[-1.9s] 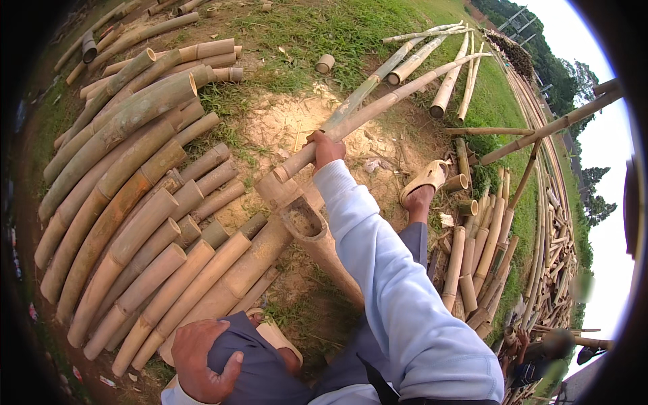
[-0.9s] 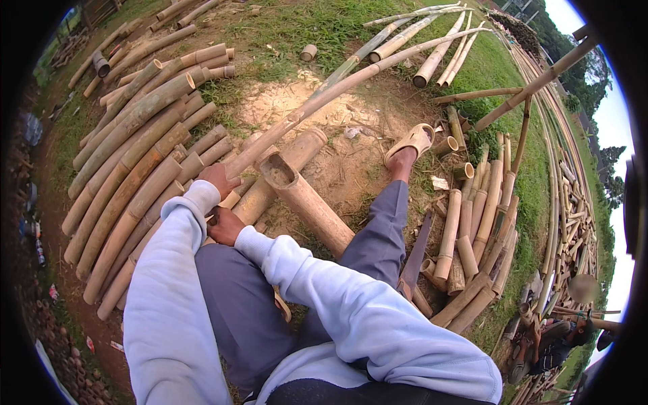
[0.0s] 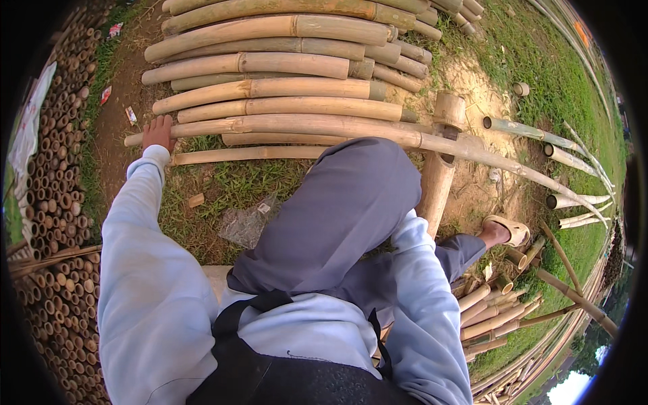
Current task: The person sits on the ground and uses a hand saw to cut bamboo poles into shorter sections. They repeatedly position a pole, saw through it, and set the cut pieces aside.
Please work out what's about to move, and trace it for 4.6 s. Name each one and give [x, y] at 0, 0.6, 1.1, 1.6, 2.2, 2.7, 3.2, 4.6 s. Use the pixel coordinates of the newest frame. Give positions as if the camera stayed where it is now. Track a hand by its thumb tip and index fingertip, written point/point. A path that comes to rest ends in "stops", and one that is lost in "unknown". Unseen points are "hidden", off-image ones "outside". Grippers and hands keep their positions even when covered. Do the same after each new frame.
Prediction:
long tapered bamboo pole: [390, 133] [357, 123] [363, 106] [360, 123] [360, 123] [372, 123] [406, 130] [456, 132]
thin bamboo measuring stick: [253, 153] [253, 153] [253, 153] [247, 158] [237, 151] [210, 127] [248, 113] [308, 110]
left hand: [172, 140]/[168, 120] [191, 109]/[188, 113] [197, 87]/[202, 103] [219, 150]/[209, 166] [228, 146]/[233, 148] [179, 116]/[183, 120] [222, 103]/[191, 104] [320, 117]/[321, 94]
right hand: [378, 174]/[381, 163] [361, 169]/[361, 154] [360, 172]/[359, 155] [357, 173]/[355, 154] [361, 179]/[357, 156] [339, 151]/[329, 128] [341, 128]/[331, 105] [377, 311]/[391, 308]

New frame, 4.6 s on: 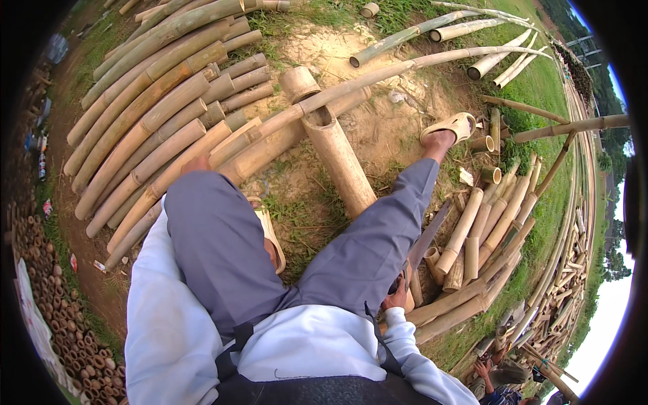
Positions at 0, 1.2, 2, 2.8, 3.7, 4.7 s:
long tapered bamboo pole: [329, 95] [310, 107] [305, 110] [307, 105] [299, 106] [306, 103]
thin bamboo measuring stick: [182, 184] [179, 195] [176, 199] [179, 192] stops
hand saw: [421, 248] [312, 158] [319, 190] [281, 127] [305, 167] [298, 150]
left hand: [215, 175]/[205, 157] [234, 168]/[227, 153] [232, 173]/[225, 158] [233, 166]/[226, 151] stops
right hand: [388, 288]/[399, 276] [335, 206]/[343, 204] [344, 246]/[341, 230] [297, 170]/[305, 168] [327, 225]/[330, 214] [321, 210]/[326, 206]

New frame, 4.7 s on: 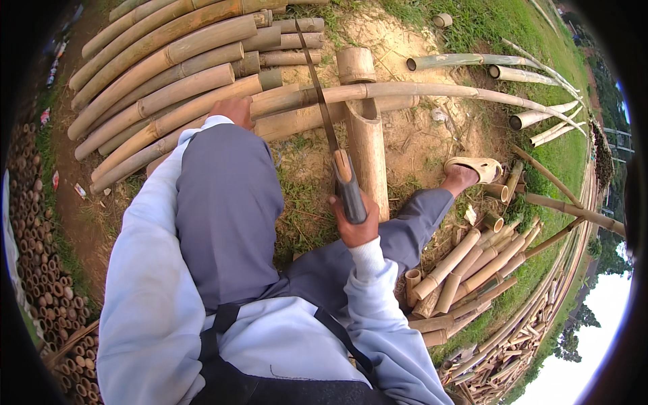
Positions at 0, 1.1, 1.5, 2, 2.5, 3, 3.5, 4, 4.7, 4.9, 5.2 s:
long tapered bamboo pole: [359, 91] [360, 89] [370, 92] [371, 94] [365, 92] [353, 91] [440, 91] stops
thin bamboo measuring stick: [180, 137] [177, 139] [181, 137] [184, 134] [180, 142] [176, 144] [176, 139] [184, 151] [172, 202] stops
hand saw: [331, 137] [329, 151] [325, 108] [331, 117] [330, 137] [332, 159] [325, 142] [319, 112] [328, 134] [326, 137] [341, 152]
short cut bamboo section: hidden hidden hidden hidden hidden hidden [215, 142] [209, 129] [210, 143] [207, 140] [159, 125]
left hand: [248, 128]/[246, 108] [253, 123]/[246, 104] [268, 103]/[250, 107] [269, 104]/[249, 108] [266, 107]/[247, 111] [266, 107]/[246, 112] [266, 123]/[247, 118] [253, 146]/[237, 128] [271, 139]/[254, 126] [251, 122]/[238, 114] [216, 109]/[202, 95]
right hand: [334, 208]/[340, 205] [336, 214]/[341, 210] [331, 171]/[336, 171] [335, 191]/[339, 187] [336, 204]/[340, 199] [338, 225]/[342, 218] [323, 201]/[329, 194] [327, 170]/[333, 168] [330, 192]/[338, 189] [337, 194]/[343, 193] [345, 231]/[351, 223]

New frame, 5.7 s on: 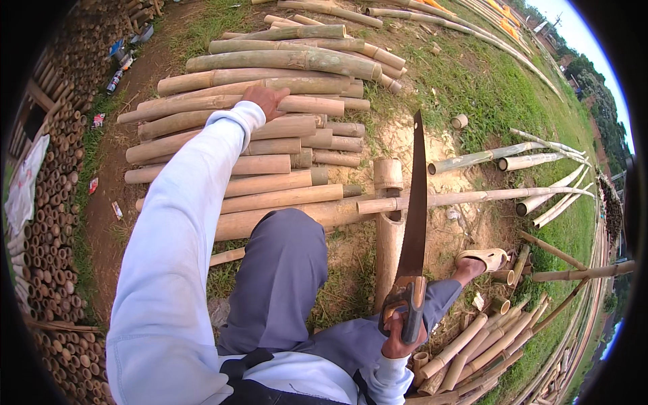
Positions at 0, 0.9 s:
long tapered bamboo pole: [476, 196] [494, 199]
hand saw: [414, 238] [486, 308]
short cut bamboo section: [228, 102] [259, 72]
left hand: [281, 113]/[280, 93] [366, 215]/[364, 199]
right hand: [396, 314]/[401, 307] [445, 355]/[444, 356]

